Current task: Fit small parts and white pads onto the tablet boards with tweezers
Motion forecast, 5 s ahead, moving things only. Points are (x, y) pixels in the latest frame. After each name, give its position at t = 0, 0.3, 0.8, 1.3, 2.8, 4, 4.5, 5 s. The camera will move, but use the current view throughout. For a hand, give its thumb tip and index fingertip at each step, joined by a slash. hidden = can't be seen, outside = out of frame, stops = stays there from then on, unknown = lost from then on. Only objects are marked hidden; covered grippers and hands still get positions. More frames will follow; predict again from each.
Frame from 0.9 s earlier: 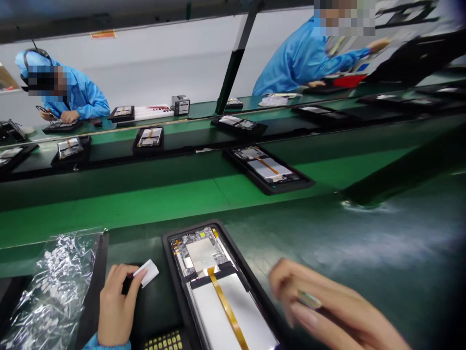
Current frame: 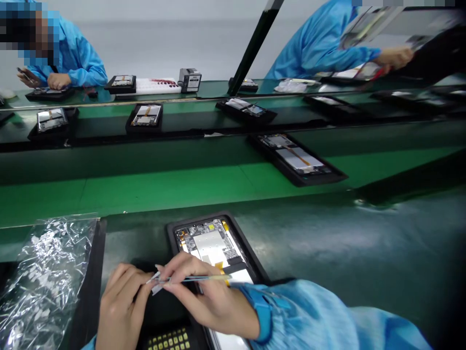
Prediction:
blue tweezers with yellow end: (200, 278) (200, 279) (203, 242) (227, 213) (207, 213) (201, 212) (197, 218) (197, 220)
small white pad sheet: (156, 282) (156, 282) (154, 273) (126, 253) stops
left hand: (150, 279)/(156, 288) (151, 279)/(155, 287) (144, 272)/(146, 275) (180, 261)/(180, 236) (178, 236)/(179, 234) unknown
right hand: (168, 285)/(168, 286) (168, 285)/(168, 287) (184, 249)/(193, 248) (211, 212)/(216, 215) (203, 221)/(194, 230) (187, 218)/(186, 231) (184, 222)/(182, 235) (187, 235)/(183, 234)

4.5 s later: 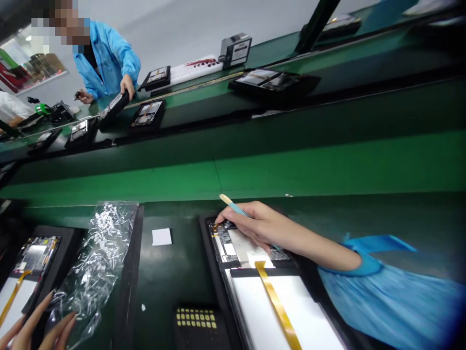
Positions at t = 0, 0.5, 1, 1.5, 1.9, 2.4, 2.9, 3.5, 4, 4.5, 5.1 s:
blue tweezers with yellow end: (237, 209) (237, 212) (231, 213) (232, 211) (232, 210) (230, 212) (231, 210) (232, 210) (224, 214) (220, 215) (211, 221)
right hand: (220, 212)/(218, 226) (225, 226)/(220, 224) (224, 230)/(222, 226) (224, 231)/(223, 226) (226, 229)/(224, 227) (224, 230)/(222, 227) (227, 228)/(224, 227) (225, 225)/(224, 225) stops

